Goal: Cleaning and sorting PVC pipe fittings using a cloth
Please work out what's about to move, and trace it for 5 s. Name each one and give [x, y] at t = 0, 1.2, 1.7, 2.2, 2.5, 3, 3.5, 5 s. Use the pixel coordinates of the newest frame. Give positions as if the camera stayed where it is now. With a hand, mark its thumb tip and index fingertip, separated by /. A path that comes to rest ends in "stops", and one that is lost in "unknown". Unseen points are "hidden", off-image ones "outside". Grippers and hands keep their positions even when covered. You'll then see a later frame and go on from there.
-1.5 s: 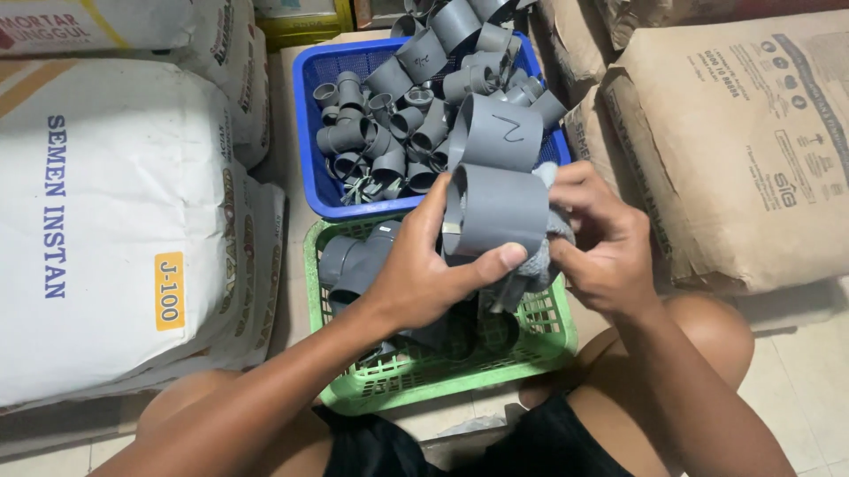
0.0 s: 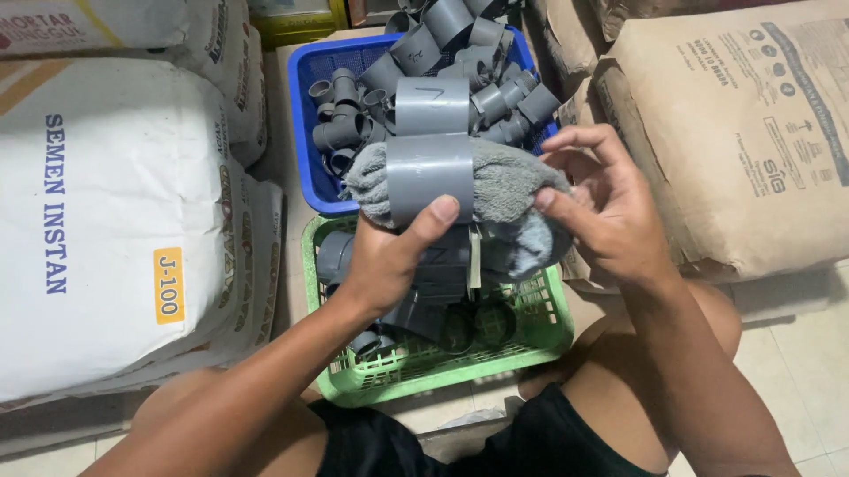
tied bundle of gray PVC couplings: [431, 183] [445, 172] [446, 182] [471, 191] [513, 214] [516, 211] [513, 200] [543, 172]
gray cleaning cloth: [497, 192] [460, 180] [454, 192] [473, 205] [464, 227] [460, 216] [438, 166] [438, 150]
left hand: [454, 210]/[446, 172] [471, 206]/[461, 177] [468, 219]/[462, 181] [492, 242]/[479, 191] [517, 274]/[522, 225] [466, 217]/[462, 184] [435, 151]/[430, 132] [373, 145]/[372, 110]

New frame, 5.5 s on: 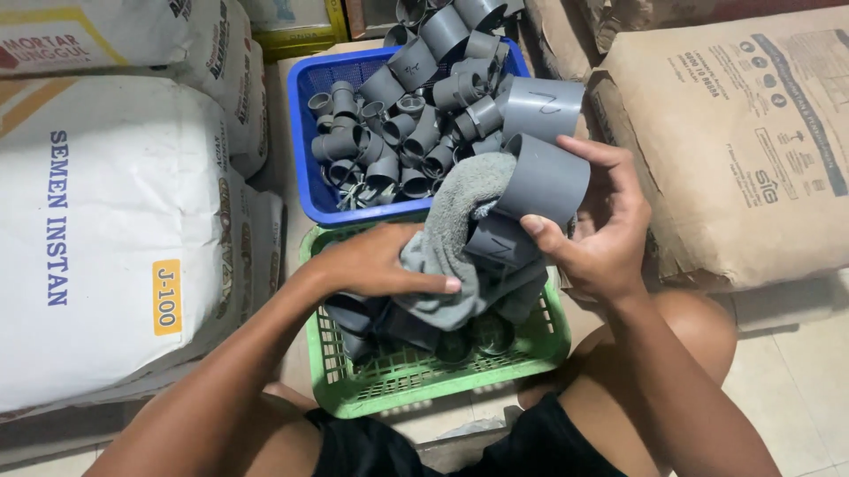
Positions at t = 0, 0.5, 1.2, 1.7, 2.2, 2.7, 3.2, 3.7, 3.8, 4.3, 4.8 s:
tied bundle of gray PVC couplings: [535, 183] [525, 189] [573, 162] [580, 157] [568, 166] [537, 184] [500, 202] [474, 190] [468, 187] [491, 216] [462, 228]
gray cleaning cloth: [454, 238] [418, 176] [298, 123] [280, 144] [412, 227] [419, 254] [380, 258] [396, 256] [396, 255] [401, 257] [395, 277]
left hand: [446, 293]/[442, 251] [356, 182]/[368, 156] [197, 101]/[220, 87] [308, 129]/[355, 98] [401, 218]/[425, 161] [409, 237]/[465, 224] [485, 302]/[459, 272] [453, 236]/[464, 222] [440, 228]/[453, 216] [432, 211]/[450, 231] [477, 227]/[445, 203]
right hand: [535, 225]/[565, 147] [518, 232]/[550, 159] [567, 203]/[606, 132] [581, 194]/[621, 121] [562, 206]/[599, 132] [531, 223]/[566, 149] [495, 241]/[520, 167] [545, 199]/[552, 140] [533, 215]/[544, 180] [506, 256]/[501, 218] [468, 253]/[492, 252]

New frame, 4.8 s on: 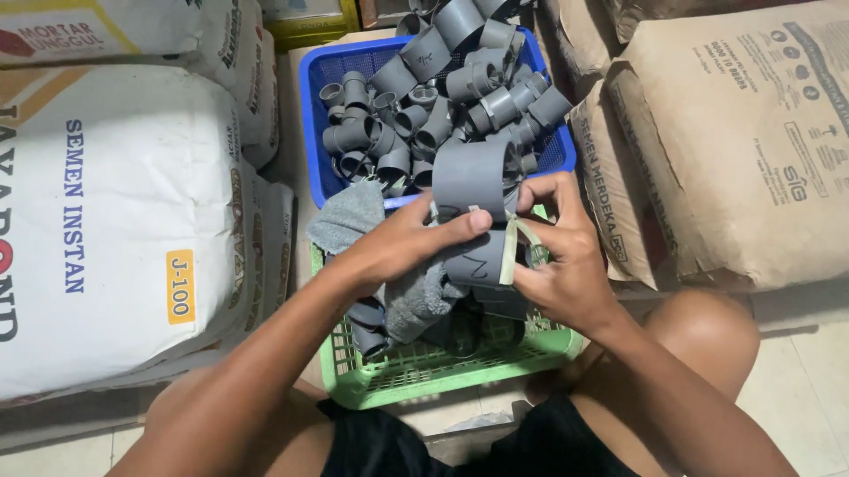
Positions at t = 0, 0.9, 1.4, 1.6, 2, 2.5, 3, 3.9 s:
tied bundle of gray PVC couplings: [474, 223] [446, 175] [436, 176] [453, 180] [587, 142] [558, 151] [548, 162] [571, 150]
gray cleaning cloth: [405, 272] [398, 279] [411, 285] [411, 285] [453, 242] [439, 164] [461, 209] [472, 193]
left hand: [490, 222]/[455, 196] [451, 206]/[439, 119] [455, 205]/[441, 131] [428, 187]/[433, 126] [508, 265]/[478, 186] [481, 219]/[465, 240] [474, 259]/[477, 266] [491, 246]/[502, 231]
right hand: [480, 249]/[505, 247] [503, 246]/[520, 252] [457, 295]/[503, 164] [452, 285]/[500, 183] [612, 175]/[596, 146] [590, 175]/[561, 151] [564, 186]/[542, 154] [596, 151]/[566, 138]

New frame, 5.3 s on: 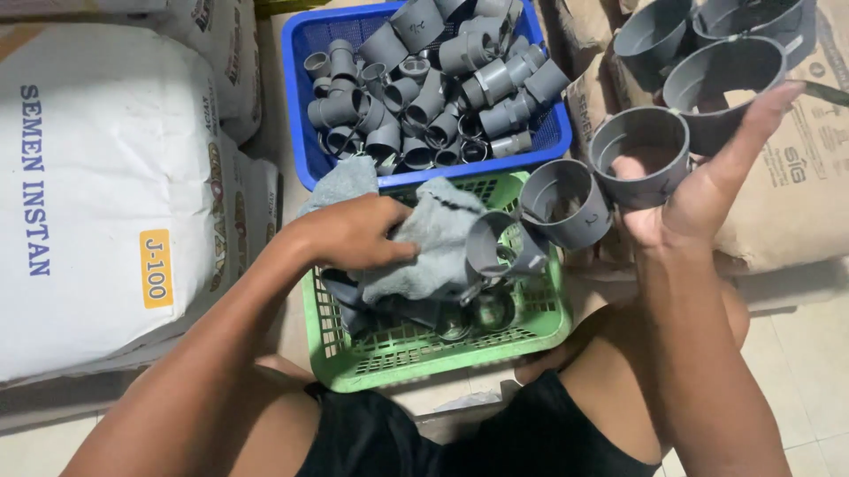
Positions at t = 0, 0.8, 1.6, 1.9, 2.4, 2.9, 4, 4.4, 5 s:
tied bundle of gray PVC couplings: [670, 133] [592, 136] [602, 127] [574, 148] [590, 138] [536, 162] [447, 166] [462, 178] [496, 211]
gray cleaning cloth: [422, 238] [439, 189] [450, 205] [428, 223] [451, 189] [428, 213] hidden hidden [468, 165]
left hand: [409, 247]/[402, 243] [476, 248]/[464, 213] [503, 268]/[484, 262] [501, 255]/[461, 279] [505, 239]/[481, 246] [513, 236]/[446, 263] [439, 204]/[447, 171] [466, 240]/[465, 185] [480, 285]/[472, 199]
right hand: [776, 109]/[713, 40] [669, 117]/[598, 105] [669, 104]/[602, 96] [613, 142]/[573, 127] [618, 138]/[590, 118] [513, 194]/[537, 157] [500, 221]/[484, 171] [501, 206]/[488, 188] [564, 154]/[525, 162]

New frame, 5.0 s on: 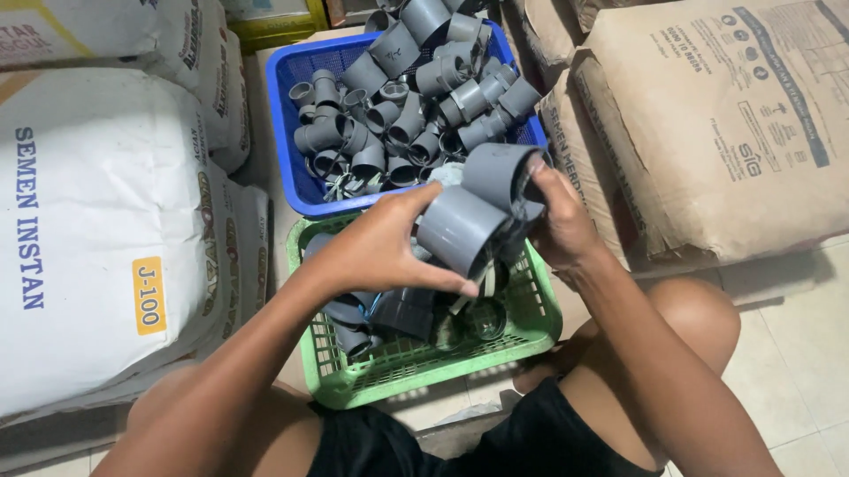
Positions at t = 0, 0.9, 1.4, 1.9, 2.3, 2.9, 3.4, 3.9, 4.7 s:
tied bundle of gray PVC couplings: [478, 219] [469, 211] [484, 209] [467, 162] [449, 188] [453, 174] [396, 136] [451, 193] [439, 188]
gray cleaning cloth: [448, 176] [530, 181] [578, 157] [553, 134] [494, 136] [522, 127] [559, 130] [511, 219] [505, 227]
left hand: [464, 288]/[454, 209] [449, 210]/[458, 167] [476, 209]/[484, 147] [491, 137]/[488, 114] [472, 163]/[460, 144] [477, 198]/[431, 117] [419, 149]/[397, 116] [497, 202]/[460, 138] [460, 193]/[446, 140]
right hand: [539, 162]/[503, 172] [485, 172]/[481, 140] [682, 70]/[634, 82] [607, 189]/[616, 98] [488, 233]/[504, 121] [482, 206]/[526, 132] [599, 173]/[599, 171] [523, 201]/[489, 207] [496, 214]/[474, 175]

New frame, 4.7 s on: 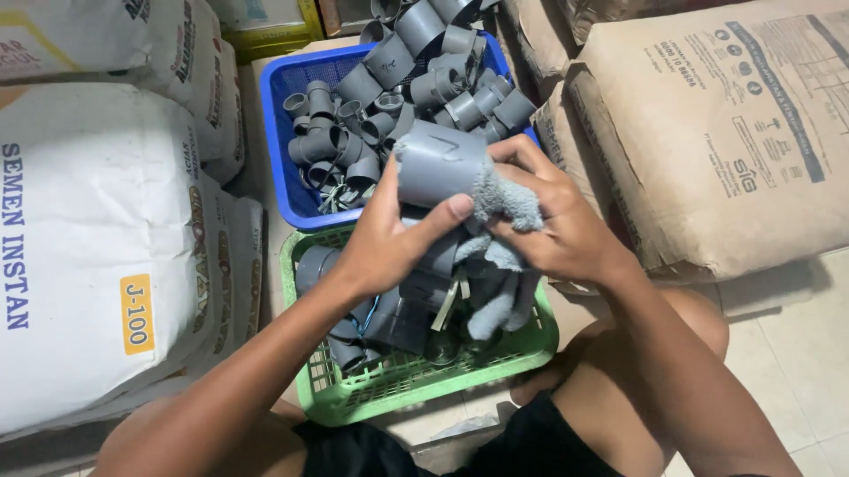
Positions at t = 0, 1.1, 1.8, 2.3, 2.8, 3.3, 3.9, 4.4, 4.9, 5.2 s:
tied bundle of gray PVC couplings: [438, 199] [444, 203] [317, 118] [317, 130] [322, 132] [409, 172] [447, 208] [448, 211] [437, 203] [446, 214]
gray cleaning cloth: [504, 238] [506, 226] [433, 206] [507, 198] [453, 199] [555, 194] [519, 216] [521, 236] [511, 214] [530, 214]
left hand: [459, 205]/[445, 150] [469, 207]/[440, 152] [277, 80]/[342, 86] [260, 86]/[319, 70] [270, 90]/[336, 81] [433, 186]/[413, 138] [482, 237]/[440, 157] [481, 234]/[441, 163] [463, 212]/[434, 162] [471, 224]/[423, 142]
right hand: [496, 225]/[473, 186] [510, 232]/[494, 203] [480, 276]/[451, 205] [571, 201]/[534, 114] [479, 266]/[455, 195] [623, 240]/[628, 125] [521, 247]/[510, 180] [524, 222]/[512, 179] [486, 259]/[518, 141] [530, 222]/[520, 187]

